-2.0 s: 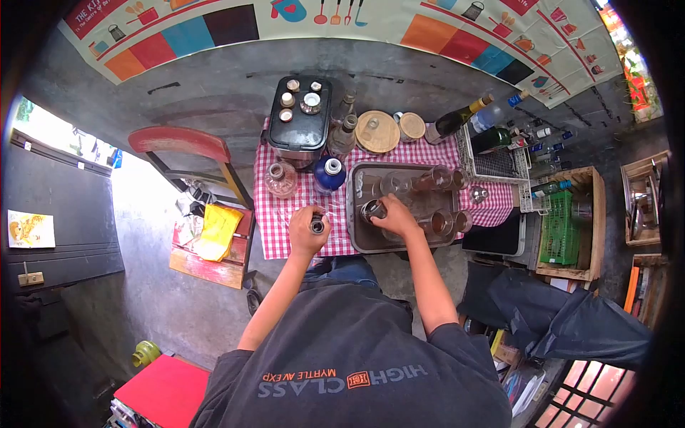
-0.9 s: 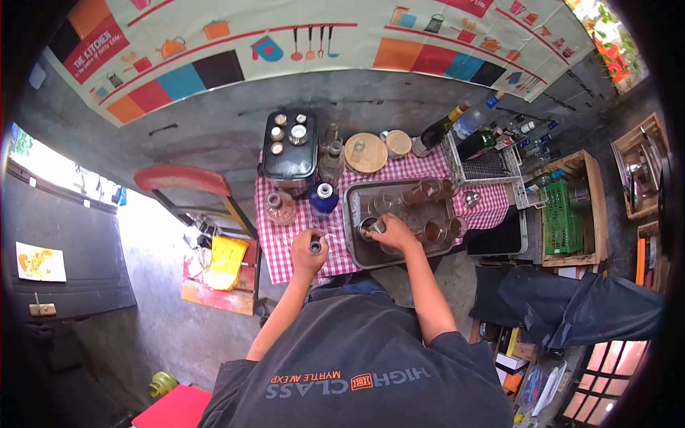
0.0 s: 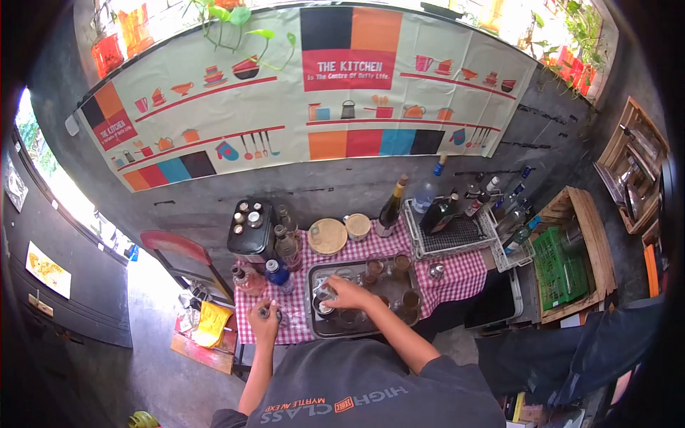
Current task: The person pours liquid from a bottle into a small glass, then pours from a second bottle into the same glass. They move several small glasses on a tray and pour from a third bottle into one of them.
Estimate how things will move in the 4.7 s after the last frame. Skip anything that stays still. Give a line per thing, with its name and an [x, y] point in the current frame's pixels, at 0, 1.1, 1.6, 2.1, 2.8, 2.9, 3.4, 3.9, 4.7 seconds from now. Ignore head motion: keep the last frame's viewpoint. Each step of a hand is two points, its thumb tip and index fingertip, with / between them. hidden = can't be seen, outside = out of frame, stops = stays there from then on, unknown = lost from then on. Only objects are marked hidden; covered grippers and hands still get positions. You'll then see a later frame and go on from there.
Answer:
clear glass bottle of dark liquid: [269, 315] [341, 312] [303, 318] [255, 324] [218, 349] [215, 350] [229, 358] [265, 352] [295, 343]
small clear shot glass: [325, 290] [400, 295] [340, 303] [282, 317] [263, 344] [262, 346] [297, 347] [345, 328] [379, 313]
left hand: [273, 303]/[270, 302] [354, 302]/[351, 315] [323, 305]/[316, 314] [278, 320]/[273, 321] [249, 346]/[249, 343] [247, 349]/[246, 345] [270, 354]/[269, 351] [312, 343]/[306, 340] [346, 333]/[336, 329]
right hand: [323, 305]/[324, 287] [396, 313]/[392, 288] [337, 322]/[331, 292] [282, 334]/[274, 305] [267, 356]/[255, 331] [267, 358]/[255, 333] [300, 359]/[288, 334] [345, 342]/[336, 316] [380, 325]/[372, 301]

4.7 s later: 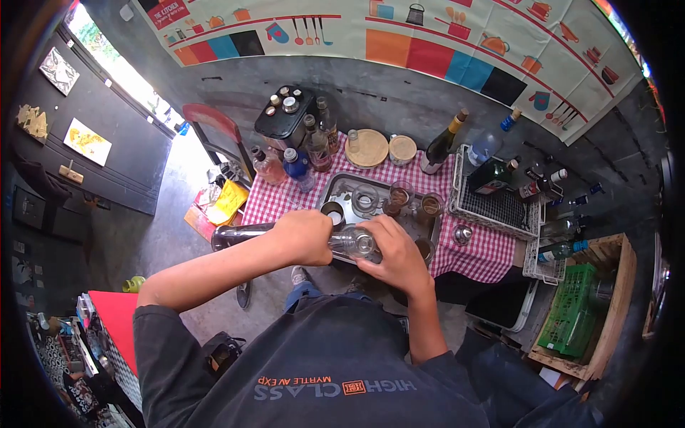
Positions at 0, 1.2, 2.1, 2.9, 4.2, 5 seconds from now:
clear glass bottle of dark liquid: [262, 238] [273, 241] stops
small clear shot glass: [363, 243] [375, 252] [379, 255] stops
left hand: [320, 249]/[314, 241] [333, 259]/[326, 248] [336, 262]/[329, 251] stops
right hand: [359, 258]/[361, 226] [369, 267]/[374, 237] [371, 269]/[376, 240] [370, 273]/[372, 243] stops

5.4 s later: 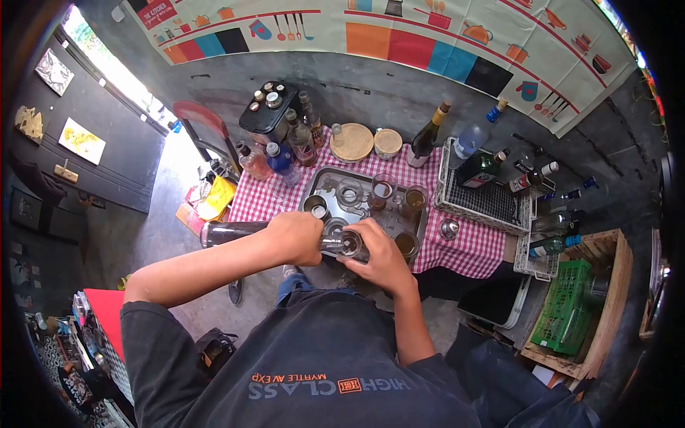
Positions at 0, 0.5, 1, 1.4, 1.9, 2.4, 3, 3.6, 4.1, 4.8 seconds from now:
clear glass bottle of dark liquid: [255, 234] [273, 216] [259, 199] [253, 187] stops
small clear shot glass: [351, 244] [334, 223] [308, 211] [304, 204] [313, 205] stops
left hand: [309, 252]/[303, 243] [294, 222]/[294, 221] [272, 200]/[275, 193] [265, 187]/[267, 178] [263, 188]/[268, 174] [264, 189]/[266, 175] [264, 189]/[265, 176] stops
right hand: [344, 261]/[347, 229] [324, 236]/[335, 209] [300, 221]/[312, 203] [297, 211]/[310, 196] [306, 213]/[319, 198] [309, 214]/[323, 198] [310, 214]/[328, 195] stops

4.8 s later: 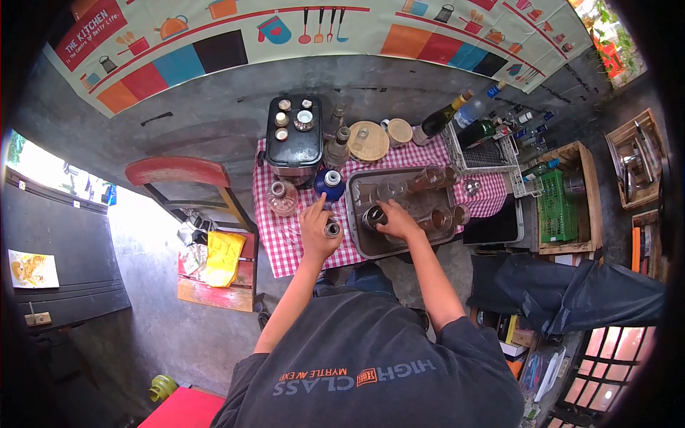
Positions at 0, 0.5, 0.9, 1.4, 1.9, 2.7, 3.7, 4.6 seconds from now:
clear glass bottle of dark liquid: [331, 228] [331, 229] [331, 229] [330, 228] [331, 228] [330, 230] [322, 231] [284, 234]
small clear shot glass: [378, 215] [378, 215] [377, 216] [378, 216] [379, 216] [388, 221] [347, 241] [334, 237]
left hand: [338, 227]/[331, 217] [338, 227]/[331, 218] [339, 228]/[331, 218] [338, 228]/[331, 220] [338, 228]/[331, 219] [338, 226]/[333, 220] [334, 228]/[333, 221] [292, 226]/[290, 223]
right hand: [378, 227]/[380, 201] [378, 229]/[378, 200] [378, 229]/[378, 200] [378, 229]/[383, 202] [378, 230]/[382, 201] [384, 234]/[391, 215] [345, 253]/[348, 234] [334, 245]/[334, 229]

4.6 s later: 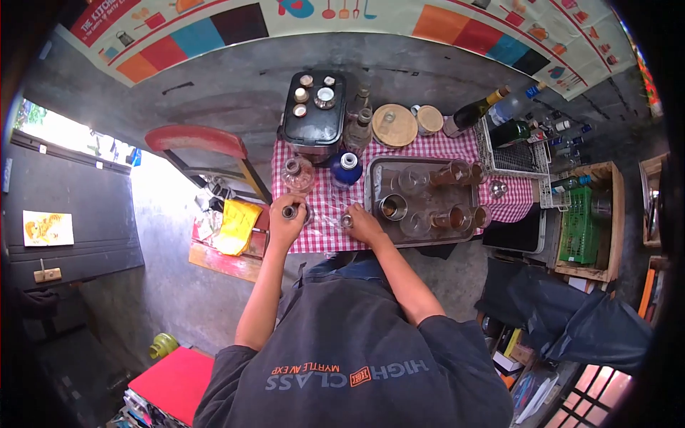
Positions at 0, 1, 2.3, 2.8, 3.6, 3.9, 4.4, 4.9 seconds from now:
dark wine bottle with gold neck: [470, 113] [470, 113] [474, 114] [474, 128] [520, 142] [467, 189] [350, 211] [323, 201]
cork stopper: [504, 91] [504, 91] [504, 91] [507, 117] [598, 149] [573, 178] [396, 213] [324, 191]
left hand: [302, 206]/[301, 203] [282, 251]/[280, 249] [368, 285]/[366, 288] [365, 275]/[368, 281] [350, 269]/[346, 273] [327, 252]/[320, 253] [301, 252]/[297, 247] [316, 251]/[309, 227]
right hand: [346, 229]/[349, 212] [419, 268]/[418, 263] [481, 100]/[487, 81] [483, 110]/[487, 119] [571, 130]/[570, 143] [533, 171]/[533, 180] [351, 199]/[364, 214] [303, 191]/[316, 197]

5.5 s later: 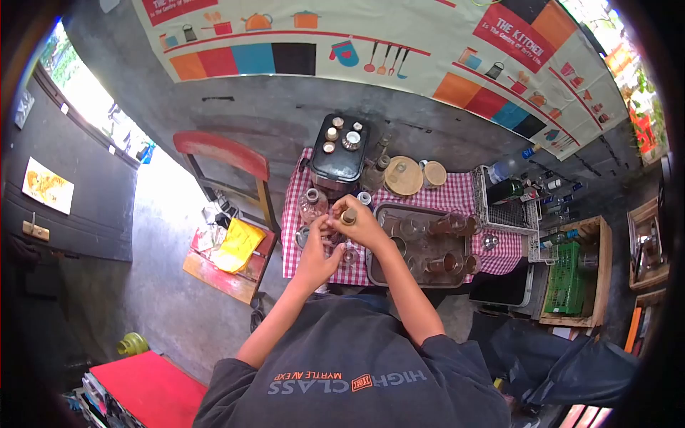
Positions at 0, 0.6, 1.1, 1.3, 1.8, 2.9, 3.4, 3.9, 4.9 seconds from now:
cork stopper: [349, 216] [348, 213] [349, 216] [356, 215] [383, 218] [352, 173] [352, 161] [353, 158] [348, 155]
left hand: [342, 247]/[326, 215] [352, 224]/[350, 208] [359, 219]/[352, 214] [362, 217]/[352, 215] [364, 227]/[357, 201] [327, 188]/[325, 165] [275, 259]/[271, 249] [278, 264]/[276, 257] [280, 251]/[281, 248]
right hand: [329, 223]/[334, 209] [342, 225]/[349, 213] [341, 227]/[352, 217] [347, 221]/[353, 210] [389, 213]/[382, 214] [353, 176]/[355, 162] [350, 161]/[351, 149] [349, 156]/[352, 145] [351, 264]/[357, 242]

